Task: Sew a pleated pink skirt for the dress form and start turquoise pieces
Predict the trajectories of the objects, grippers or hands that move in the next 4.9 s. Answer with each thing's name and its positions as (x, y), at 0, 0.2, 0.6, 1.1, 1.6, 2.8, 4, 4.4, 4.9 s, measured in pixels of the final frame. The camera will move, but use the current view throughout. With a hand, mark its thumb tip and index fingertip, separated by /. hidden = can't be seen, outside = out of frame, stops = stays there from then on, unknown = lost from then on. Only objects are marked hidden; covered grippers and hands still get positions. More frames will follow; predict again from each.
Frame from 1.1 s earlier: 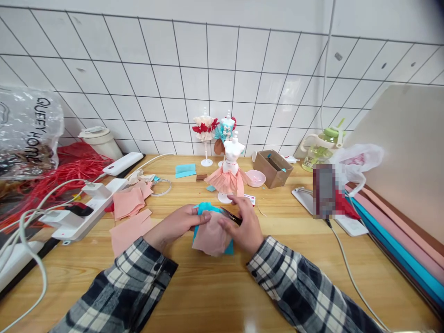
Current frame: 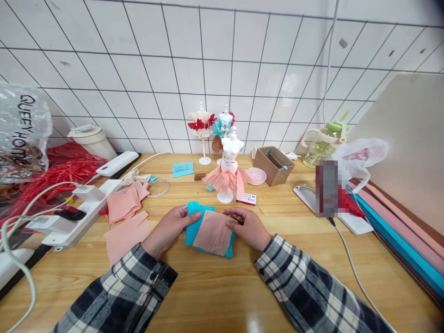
pink fabric piece: (213, 232) (221, 232) (220, 240) stops
small folded turquoise fabric: (195, 220) (193, 223) (198, 235) (197, 232) (200, 233) (201, 235) (201, 236) stops
black thread snips: (234, 217) (241, 210) (223, 225) (220, 229) (219, 230) (219, 229) (218, 228) hidden hidden
left hand: (203, 214)/(205, 216) (197, 212)/(198, 211) (209, 228)/(208, 222) (209, 224)/(205, 222) (213, 227)/(207, 226) (215, 230)/(209, 228) (215, 228)/(208, 228) (216, 230)/(210, 229) (217, 232)/(213, 231)
right hand: (227, 223)/(224, 214) (231, 214)/(232, 209) (226, 220)/(223, 232) (223, 224)/(222, 237) (220, 228)/(221, 241) (220, 229)/(225, 240) (219, 228)/(224, 240) (219, 228)/(225, 240) (216, 229)/(221, 240)

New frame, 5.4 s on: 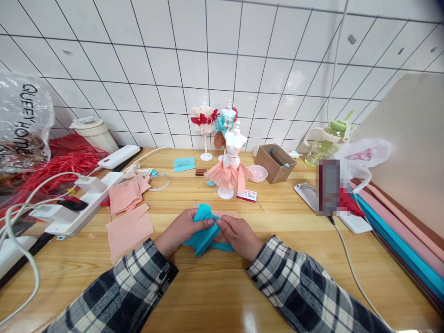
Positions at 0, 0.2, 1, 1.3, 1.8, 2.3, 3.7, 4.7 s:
small folded turquoise fabric: (203, 230) (203, 230) (204, 233) (203, 234) (205, 236) (205, 237) stops

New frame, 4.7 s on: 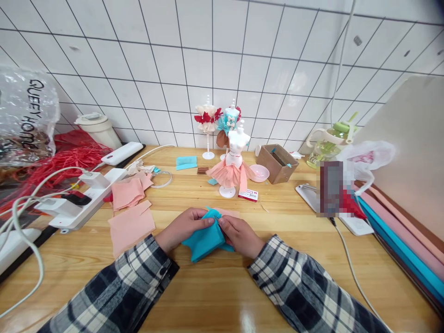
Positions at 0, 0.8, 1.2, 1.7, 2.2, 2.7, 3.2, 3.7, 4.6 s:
small folded turquoise fabric: (205, 237) (205, 238) (206, 238) (206, 240) (205, 240) (205, 242) (204, 241) (205, 241) (201, 208)
tiny turquoise fabric scrap: hidden hidden hidden hidden hidden hidden (219, 216) (220, 216) (248, 198)
left hand: (215, 221)/(216, 226) (216, 221)/(213, 230) (215, 220)/(214, 228) (216, 220)/(213, 229) (216, 220)/(214, 229) (218, 222)/(215, 232) (217, 224)/(217, 232) (217, 223)/(218, 232) (197, 197)/(204, 197)
right hand: (220, 218)/(223, 234) (219, 219)/(223, 232) (220, 218)/(223, 232) (220, 217)/(225, 232) (221, 217)/(224, 234) (220, 217)/(223, 234) (221, 216)/(223, 232) (220, 219)/(222, 233) (239, 208)/(243, 210)

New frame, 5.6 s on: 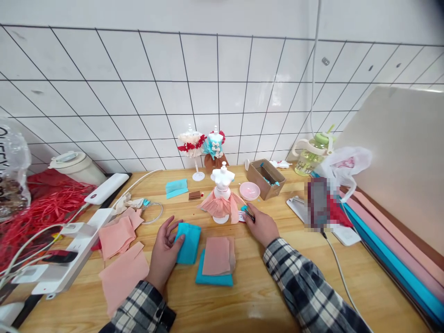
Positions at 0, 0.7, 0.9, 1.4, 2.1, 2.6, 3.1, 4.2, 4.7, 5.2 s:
pink fabric piece: (219, 255) (219, 255) (219, 255) (220, 255) (183, 234) (198, 238) (183, 252) (191, 276) (217, 251) (216, 251)
small folded turquoise fabric: (187, 243) (167, 256) stops
long turquoise fabric strip: (213, 277) (213, 277) (213, 277) (213, 277) (220, 261) (221, 262) (239, 265) (245, 286) outside (225, 315)
black thread snips: (250, 216) (266, 174) (276, 206) (257, 238) (274, 249) stops
tiny turquoise fabric scrap: (244, 209) (262, 176) stops
left hand: (185, 233)/(174, 217) (180, 234)/(177, 223) (173, 233)/(170, 221) (215, 268)/(212, 252) (165, 243)/(171, 238) (194, 243)/(196, 242) (168, 241)/(180, 234) (184, 251)/(191, 249) (214, 257)/(225, 252) unknown
right hand: (246, 216)/(247, 206) (268, 179)/(270, 166) (265, 204)/(264, 195) (252, 250)/(250, 244) (250, 275)/(236, 268) (237, 268)/(236, 273) (255, 252)/(250, 240) (267, 304)/(258, 304) (234, 282)/(231, 267) (229, 253)/(231, 251)

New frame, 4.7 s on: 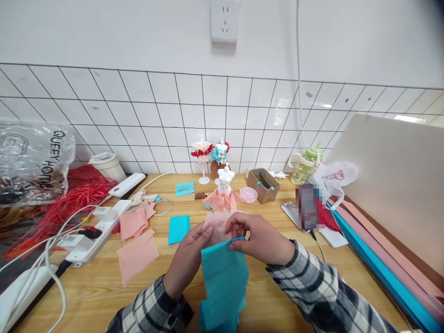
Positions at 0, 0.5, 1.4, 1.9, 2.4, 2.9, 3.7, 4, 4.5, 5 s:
pink fabric piece: (217, 228) (216, 229) (215, 230) (212, 243) (207, 249) (202, 256) (202, 250) (204, 236) (205, 229) (201, 243)
long turquoise fabric strip: (224, 283) (220, 269) (218, 278) (216, 280) (221, 268) (206, 222) (185, 217) (186, 213) (187, 209) (186, 208)
right hand: (229, 247)/(227, 236) (226, 228)/(228, 228) (218, 234)/(214, 233) (219, 236)/(216, 237) (228, 213)/(230, 219) (197, 302)/(200, 304) (212, 250)/(211, 249) (213, 246)/(211, 249) (216, 241)/(219, 246) (229, 252)/(227, 252)

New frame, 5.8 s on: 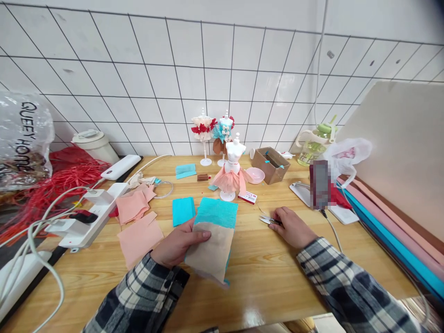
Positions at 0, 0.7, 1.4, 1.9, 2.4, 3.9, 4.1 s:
pink fabric piece: (210, 252) (211, 250) (214, 255) (215, 256) (215, 257) (215, 263) (215, 263)
black thread snips: (271, 221) (244, 215) (242, 226) (241, 226) (241, 223) (240, 225) (240, 227)
left hand: (212, 236)/(212, 228) (216, 228)/(215, 224) (218, 231)/(221, 221) (220, 232)/(222, 220) (221, 233)/(223, 222) (224, 227)/(218, 213) (223, 228)/(217, 213)
right hand: (271, 224)/(273, 223) (244, 205)/(241, 226) (239, 217)/(243, 238) (238, 219)/(244, 238) (237, 219)/(245, 237) (239, 217)/(242, 238) (239, 217)/(241, 240)

